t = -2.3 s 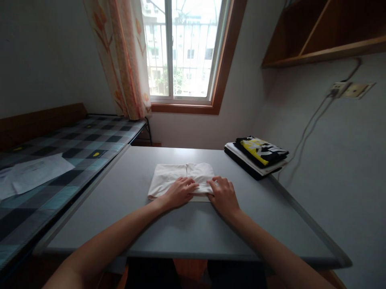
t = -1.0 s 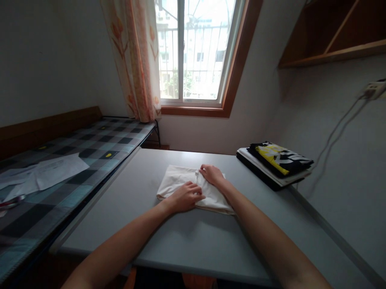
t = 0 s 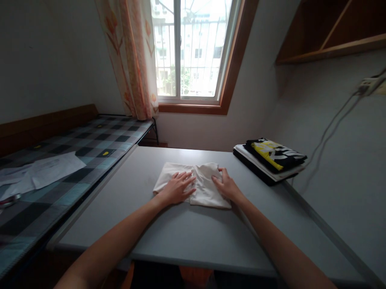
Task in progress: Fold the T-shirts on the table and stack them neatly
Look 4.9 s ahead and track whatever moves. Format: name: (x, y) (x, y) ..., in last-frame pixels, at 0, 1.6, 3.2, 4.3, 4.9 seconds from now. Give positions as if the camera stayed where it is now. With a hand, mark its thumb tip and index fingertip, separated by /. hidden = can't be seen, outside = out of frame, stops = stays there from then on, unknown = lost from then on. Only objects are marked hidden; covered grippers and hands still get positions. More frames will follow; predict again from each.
white T-shirt: (194, 184) (203, 181) hidden (279, 150) (279, 150)
left hand: (195, 188)/(196, 178) (194, 188)/(193, 180) (194, 194)/(199, 187) (185, 184)/(184, 172) (185, 185)/(184, 172)

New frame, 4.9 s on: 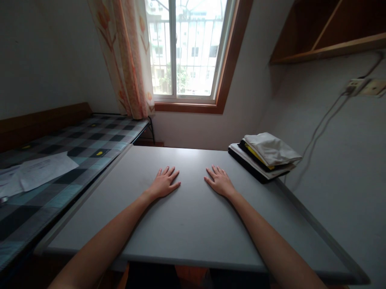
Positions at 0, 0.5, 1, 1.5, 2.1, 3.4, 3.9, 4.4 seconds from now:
white T-shirt: (271, 149) (271, 149) (271, 149) (270, 147) (206, 176) (188, 184) (193, 176) (194, 181)
left hand: (180, 184)/(180, 171) (180, 183)/(180, 172) (180, 183)/(179, 172) (180, 183)/(179, 171) (179, 180)/(180, 171) (185, 188)/(181, 189) (187, 184)/(192, 178) (187, 179)/(182, 180)

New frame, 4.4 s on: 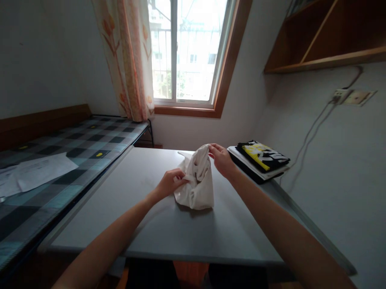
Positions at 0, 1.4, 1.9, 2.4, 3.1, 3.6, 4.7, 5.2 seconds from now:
white T-shirt: (196, 180) (139, 180) (140, 180) (134, 179) stops
black T-shirt with yellow print: (262, 154) (263, 152) (264, 142) (239, 157) (201, 179) (192, 177) (219, 168) (203, 181)
left hand: (188, 178)/(183, 180) (137, 174)/(139, 163) (140, 177)/(142, 172) (168, 178)/(170, 179) (186, 207)/(191, 190) (167, 178)/(170, 182) (163, 163)/(165, 163) (193, 161)/(193, 154)
right hand: (209, 145)/(208, 148) (250, 160)/(260, 152) (266, 143)/(266, 143) unknown

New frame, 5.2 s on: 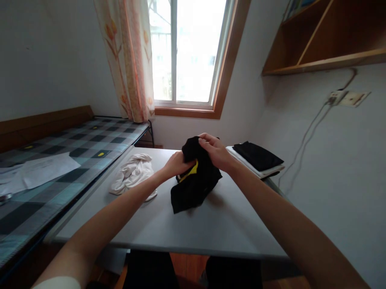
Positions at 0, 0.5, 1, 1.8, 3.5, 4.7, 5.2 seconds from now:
black T-shirt with yellow print: (195, 177) (128, 171) (134, 176) (125, 189) stops
plain black T-shirt: (258, 155) (257, 153) (240, 162) (203, 182) (208, 165) (148, 171) (149, 171)
white T-shirt: (255, 169) (255, 169) (255, 169) (255, 169) (255, 169) (254, 158) (237, 153)
left hand: (190, 159)/(190, 153) (128, 147)/(132, 136) (139, 165)/(138, 155) (188, 195)/(192, 183) (154, 155)/(154, 157) (133, 170)/(138, 160) (142, 160)/(141, 156)
right hand: (201, 137)/(199, 139) (244, 156)/(251, 151) unknown

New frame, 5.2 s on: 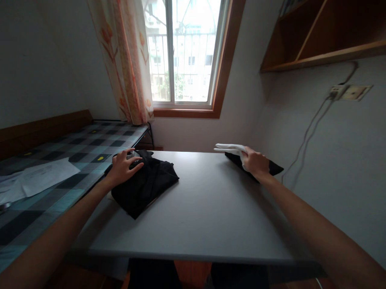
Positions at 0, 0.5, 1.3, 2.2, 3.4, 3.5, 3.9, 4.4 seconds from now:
plain black T-shirt: (148, 176) (140, 176) stops
white T-shirt: (238, 153) (202, 184) (205, 186) (208, 184) (210, 178) (208, 182) (188, 181) (143, 172)
left hand: (141, 164)/(141, 160) (187, 202)/(193, 189) (186, 181)/(189, 182) (191, 184)/(193, 186) (148, 155)/(149, 154) (163, 157)/(163, 151) (174, 141)/(172, 142) (144, 161)/(142, 158)
right hand: (243, 152)/(245, 150) (204, 165)/(208, 173) (212, 178)/(214, 179) (221, 152)/(221, 156) unknown

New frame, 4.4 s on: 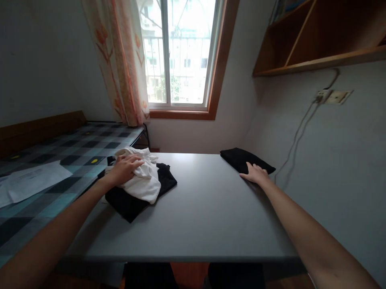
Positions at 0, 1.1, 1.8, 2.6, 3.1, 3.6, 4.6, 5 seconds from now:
black T-shirt with pink lettering: (247, 162) (220, 176) (212, 184) (213, 192) (215, 183) (208, 184) (138, 170) (134, 165)
left hand: (139, 163)/(138, 160) (196, 209)/(197, 194) (174, 176)/(177, 179) (198, 195)/(205, 190) (197, 174)/(197, 167) (162, 152)/(163, 152) (137, 151)/(141, 149) (155, 150)/(158, 143)
right hand: (241, 172)/(248, 163) (256, 172)/(253, 165) (213, 185)/(217, 181) (216, 166)/(215, 169) (237, 148)/(236, 147) (259, 145)/(257, 148) (220, 165)/(218, 165) (219, 169)/(217, 170)

